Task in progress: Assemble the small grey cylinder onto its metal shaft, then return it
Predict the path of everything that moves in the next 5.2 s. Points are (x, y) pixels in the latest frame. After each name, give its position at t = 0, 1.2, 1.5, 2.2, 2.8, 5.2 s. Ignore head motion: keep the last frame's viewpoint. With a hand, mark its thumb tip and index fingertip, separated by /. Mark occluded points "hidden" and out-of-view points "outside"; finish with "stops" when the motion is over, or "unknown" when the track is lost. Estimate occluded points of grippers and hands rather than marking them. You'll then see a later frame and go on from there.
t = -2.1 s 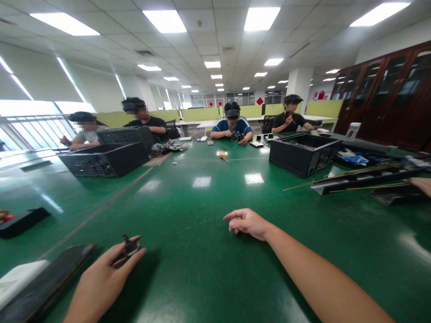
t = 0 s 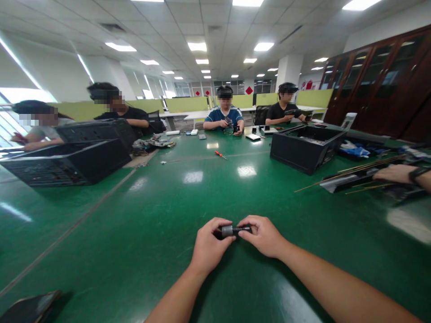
grey cylinder on metal shaft: (230, 231) (227, 230) (226, 229) (225, 228) (224, 227) outside
right hand: (241, 234)/(237, 230) (242, 229)/(240, 228) (242, 225)/(241, 231) (244, 225)/(242, 227) (245, 224)/(241, 221) (244, 261)/(229, 257)

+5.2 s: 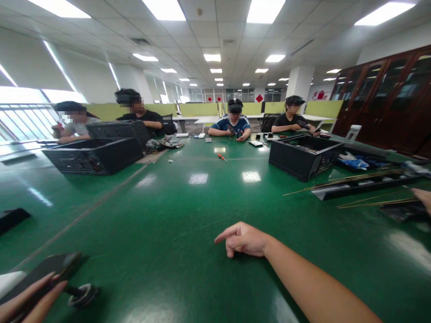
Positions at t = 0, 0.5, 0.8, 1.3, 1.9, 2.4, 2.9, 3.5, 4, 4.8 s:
grey cylinder on metal shaft: (83, 294) (154, 249) (180, 233) (209, 214) (220, 224) (222, 225) (222, 225) (221, 224) stops
right hand: (225, 246)/(215, 244) (226, 248)/(215, 243) (225, 248)/(215, 243) (233, 226)/(232, 207) (232, 228)/(229, 218) (231, 231)/(226, 224) (228, 229)/(225, 225) (228, 227)/(227, 225) (229, 228)/(228, 224) (230, 226)/(229, 222)

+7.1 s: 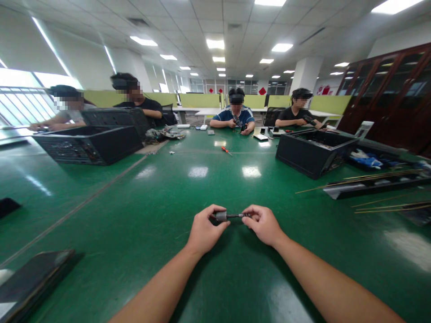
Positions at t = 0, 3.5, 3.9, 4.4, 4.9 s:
grey cylinder on metal shaft: (224, 216) (46, 320) (46, 320) (88, 277) (111, 254)
right hand: (243, 220)/(242, 217) (235, 232)/(225, 240) (235, 235)/(225, 241) (235, 237)/(225, 242) (234, 238)/(224, 242)

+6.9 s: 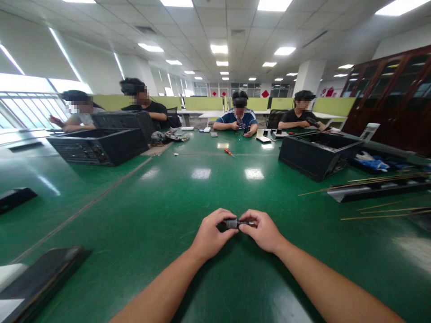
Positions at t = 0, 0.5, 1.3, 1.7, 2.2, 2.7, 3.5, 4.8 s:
grey cylinder on metal shaft: (234, 223) (233, 223) (233, 222) (233, 222) (233, 221) (233, 221) (231, 220) (228, 217)
left hand: (236, 230)/(237, 221) (236, 228)/(236, 219) (236, 228)/(236, 219) (236, 228)/(235, 220) (235, 228)/(235, 218) (234, 227)/(234, 218) (234, 226)/(233, 216) (231, 222)/(230, 214)
right hand: (240, 227)/(240, 224) (241, 228)/(240, 221) (241, 225)/(239, 222) (241, 226)/(240, 222) (242, 224)/(240, 221) (242, 223)/(240, 221) (243, 221)/(242, 219) (248, 214)/(247, 218)

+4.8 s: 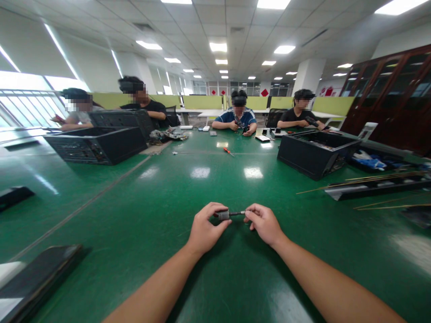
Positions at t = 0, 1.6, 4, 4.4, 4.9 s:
grey cylinder on metal shaft: (226, 214) (86, 294) (140, 222) (230, 211) (230, 222)
right hand: (246, 212)/(245, 216) (242, 222)/(237, 222) (239, 235)/(227, 237) (245, 212)/(238, 211) (241, 231)/(237, 214)

